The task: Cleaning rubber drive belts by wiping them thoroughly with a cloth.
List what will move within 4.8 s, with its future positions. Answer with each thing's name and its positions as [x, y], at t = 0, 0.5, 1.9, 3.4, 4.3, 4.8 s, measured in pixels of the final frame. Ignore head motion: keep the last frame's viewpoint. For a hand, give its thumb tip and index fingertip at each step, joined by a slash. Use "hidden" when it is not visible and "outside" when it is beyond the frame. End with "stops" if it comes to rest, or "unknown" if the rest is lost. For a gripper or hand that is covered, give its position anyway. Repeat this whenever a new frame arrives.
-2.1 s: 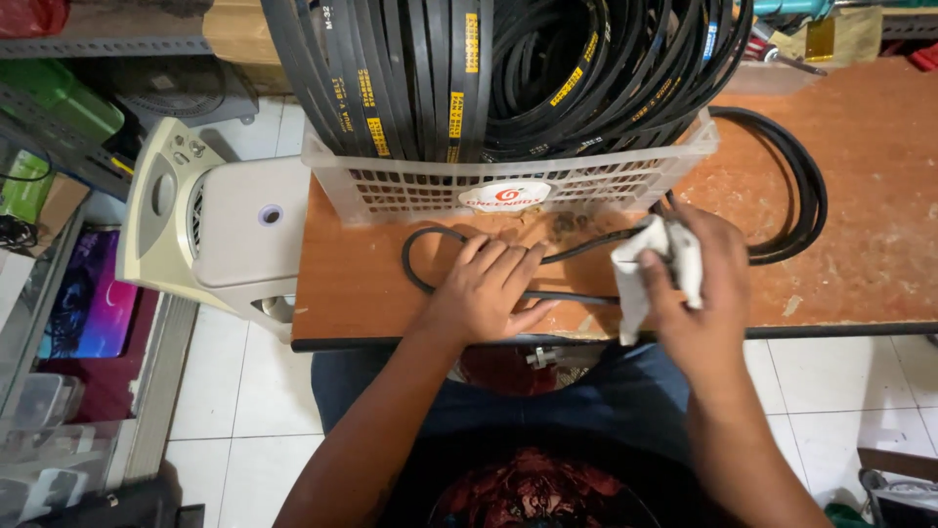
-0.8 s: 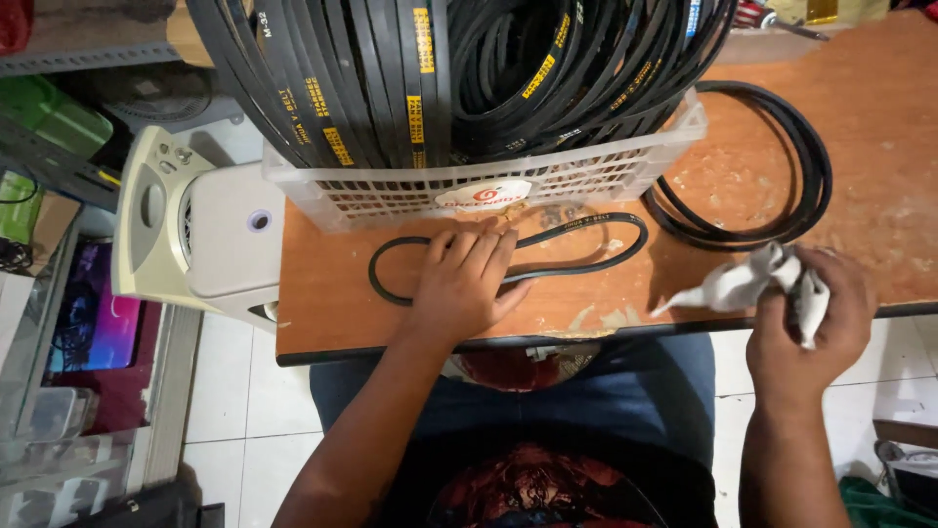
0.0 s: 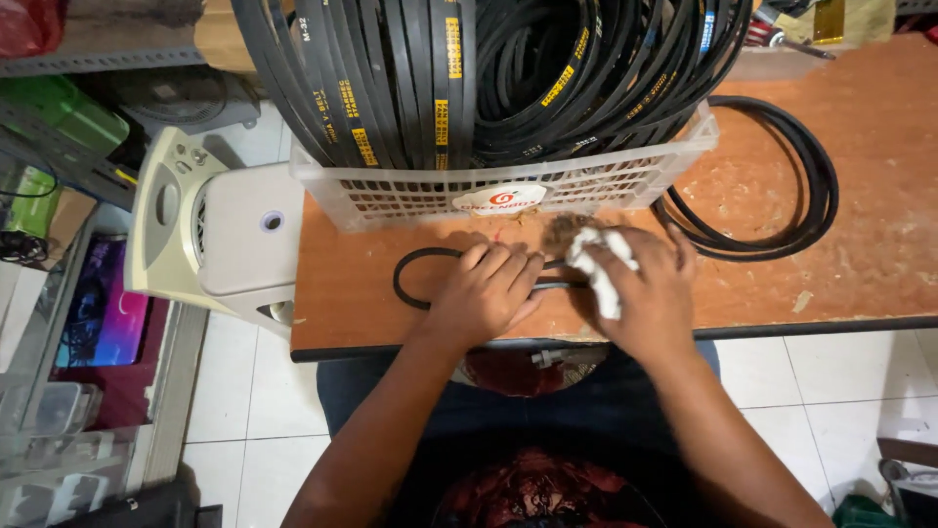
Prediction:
white cloth rag: [598, 264] [554, 284] [688, 330] [758, 304] [566, 137] [660, 91]
larger black rubber belt: [536, 276] [525, 272] [568, 270] [771, 164] [739, 164] [739, 164]
small black belt with yellow label: hidden hidden hidden hidden [534, 76] outside
left hand: [548, 289]/[538, 261] [545, 302]/[533, 263] [564, 309]/[539, 240] [510, 259]/[507, 247] [511, 262]/[510, 261] [508, 261]/[508, 256]
right hand: [594, 278]/[587, 245] [544, 295]/[535, 255] [709, 273]/[706, 272] [759, 236]/[770, 261] [582, 114]/[546, 95] [664, 30]/[619, 24]

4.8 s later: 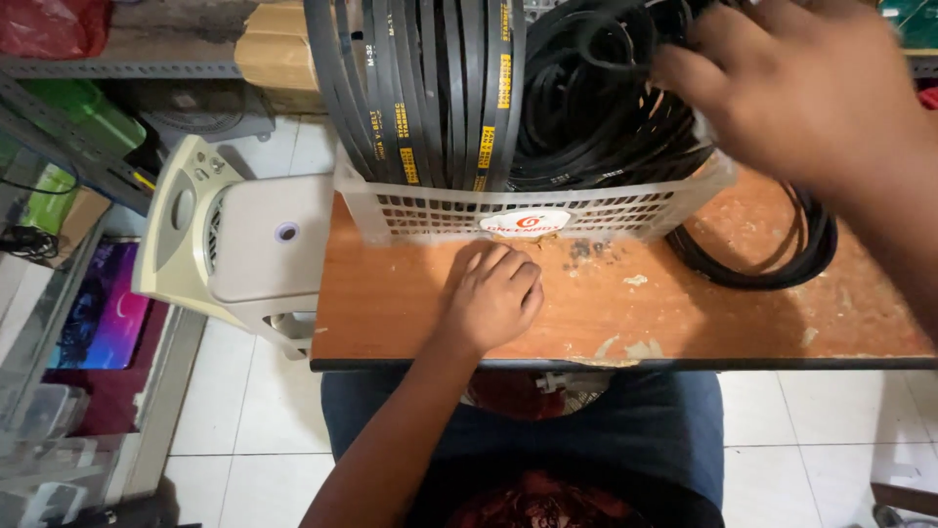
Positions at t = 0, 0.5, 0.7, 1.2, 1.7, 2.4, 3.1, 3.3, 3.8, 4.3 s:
white cloth rag: [705, 129] [683, 330] [656, 300] [602, 326] [599, 329] [617, 341] [663, 326] [766, 319] [745, 311] [625, 289]
small black belt with yellow label: [630, 37] [617, 264] [602, 274] [575, 296] [576, 298] [578, 298] [610, 300] [620, 287] [573, 338] [587, 339]
left hand: [537, 280]/[536, 275] [574, 341]/[541, 245] [587, 338]/[569, 251] [570, 314]/[572, 286] [570, 304]/[568, 296] [565, 301]/[556, 302] [580, 299]/[577, 296] [585, 285]/[579, 287] [581, 281]/[582, 281] [584, 265]/[592, 254]
right hand: [713, 76]/[671, 68] [677, 254]/[674, 243] [625, 264]/[624, 246] [600, 326]/[605, 304] [595, 324]/[598, 303] [612, 299]/[603, 292] [637, 295]/[626, 273] [751, 264]/[755, 264] [754, 317]/[792, 281] [626, 300]/[613, 255]

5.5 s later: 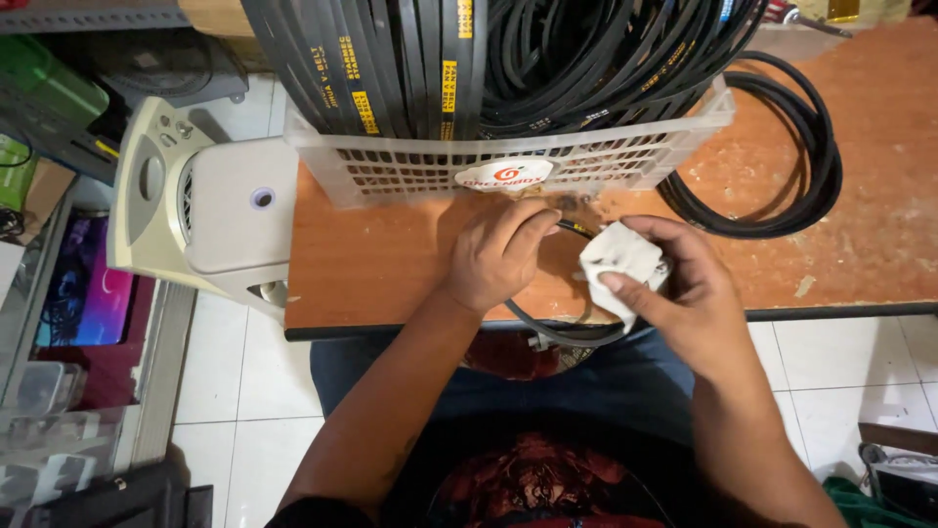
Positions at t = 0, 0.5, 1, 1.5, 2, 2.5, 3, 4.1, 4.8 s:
white cloth rag: [620, 267] [605, 261] [672, 243] [593, 268] [582, 293] [604, 299] [639, 274] [730, 238] [711, 242]
small black belt with yellow label: [569, 283] [570, 284] [573, 285] [571, 287] [569, 293] [572, 281] [580, 288] [723, 340] [699, 318]
left hand: [555, 220]/[555, 216] [545, 230]/[561, 218] [538, 230]/[564, 216] [553, 228]/[566, 216] [547, 231]/[566, 219] [550, 228]/[555, 218] [580, 305]/[579, 290] [693, 460]/[685, 442] [692, 439]/[668, 394]
right hand: [609, 285]/[626, 229] [601, 230]/[614, 185] [720, 231]/[729, 221] [613, 245]/[641, 222] [564, 250]/[567, 240] [611, 277]/[611, 284] [621, 309]/[630, 296] [824, 219]/[816, 227] [756, 221]/[766, 228]

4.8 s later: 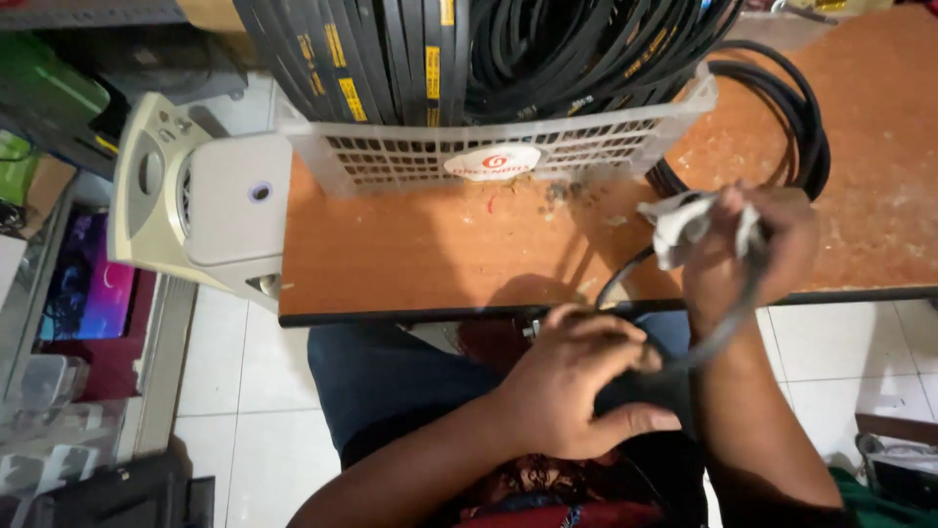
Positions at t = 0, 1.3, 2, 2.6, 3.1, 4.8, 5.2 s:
white cloth rag: [692, 224] [698, 230] [632, 254] [647, 245] [707, 212] stops
small black belt with yellow label: [679, 298] [659, 288] [620, 307] [654, 303] [669, 278] stops
left hand: [670, 413]/[649, 372] [626, 350]/[608, 369] [631, 354]/[628, 359] [648, 386]/[649, 359] [638, 355]/[630, 365] [604, 360]/[602, 321] [602, 365]/[605, 334]
right hand: [734, 202]/[744, 209] [718, 198]/[719, 229] [633, 240]/[642, 247] [651, 207]/[677, 230] [725, 183]/[743, 206] [722, 175]/[751, 199] [725, 172]/[750, 194]

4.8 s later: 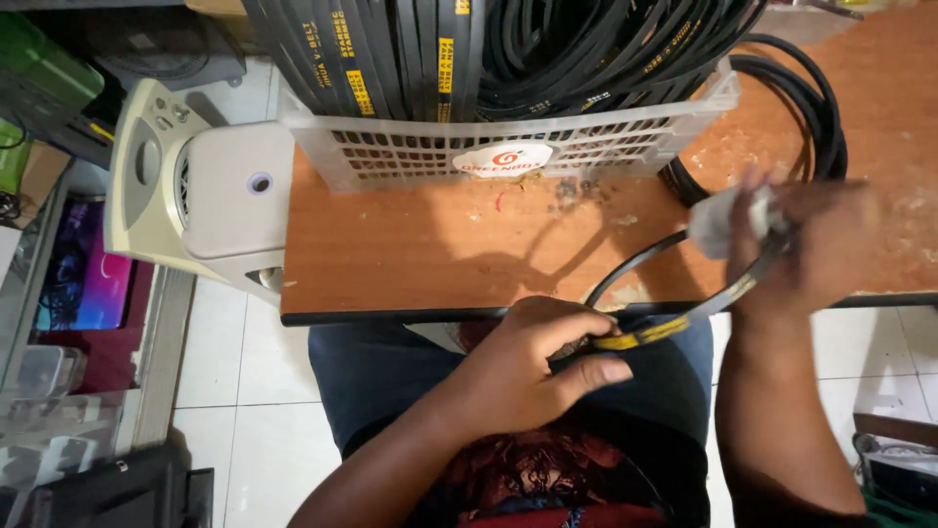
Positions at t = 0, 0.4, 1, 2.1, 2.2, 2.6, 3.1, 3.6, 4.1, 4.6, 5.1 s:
white cloth rag: [728, 220] [727, 216] [671, 282] [677, 279] [695, 274] [641, 281] [632, 313] [642, 328] [670, 294] [685, 338] [631, 324]
small black belt with yellow label: [682, 282] [685, 283] [615, 269] [615, 286] [614, 294] [608, 320] [600, 350] [604, 355] [630, 327] [631, 343] [587, 337]
left hand: [621, 366]/[617, 324] [617, 370]/[619, 337] [537, 291]/[551, 293] [577, 344]/[592, 339] [571, 345]/[584, 337] [601, 358]/[602, 348] [583, 373]/[600, 382] [589, 386]/[610, 396] [583, 372]/[602, 383] [575, 370]/[586, 396] [565, 356]/[577, 370]
right hand: [743, 173]/[774, 199] [748, 170]/[773, 193] [663, 246]/[691, 236] [734, 273]/[708, 259] [768, 258]/[729, 251] [681, 315]/[660, 274] [671, 377]/[643, 342] [622, 362]/[624, 318] [702, 284]/[677, 259] [708, 334]/[682, 308] [608, 339]/[621, 323]

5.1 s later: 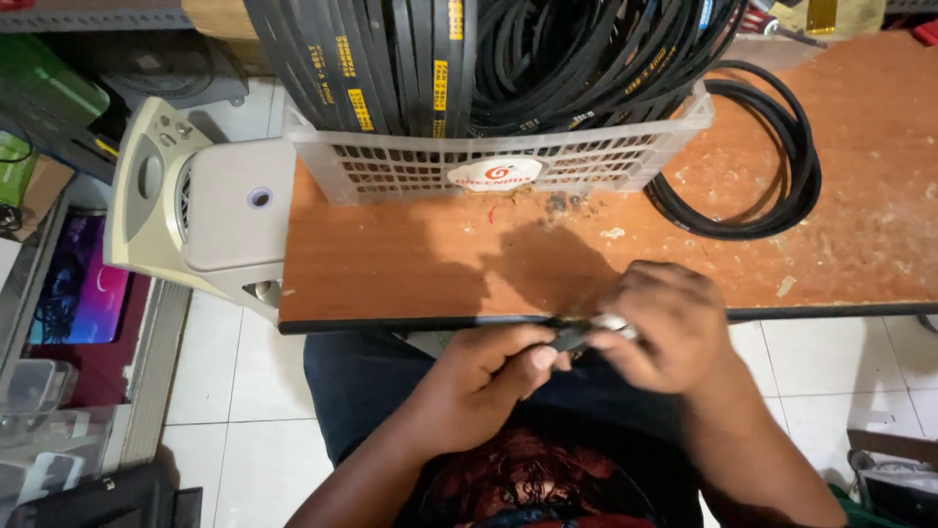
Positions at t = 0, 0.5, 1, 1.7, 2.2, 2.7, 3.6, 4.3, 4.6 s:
white cloth rag: [613, 324] [616, 323] [680, 253] [583, 261] [673, 261] [605, 278] [622, 278] [594, 336] [595, 343]
small black belt with yellow label: [572, 337] [541, 299] [557, 293] [571, 324] [623, 324] [551, 302] [565, 319] [569, 329] [558, 341]
left hand: [550, 354]/[563, 370] [439, 324]/[455, 318] [485, 326]/[511, 329] [555, 375]/[574, 377] [577, 360]/[593, 377] [497, 318]/[515, 304] [558, 395]/[565, 363] [527, 345]/[540, 321] [523, 337]/[535, 307]
right hand: [591, 338]/[604, 325] [654, 309]/[640, 279] [749, 224]/[754, 206] [571, 303]/[593, 218] [645, 282]/[686, 200] [618, 303]/[611, 254] [654, 349]/[692, 276] [595, 341]/[603, 314] [600, 334]/[601, 317]

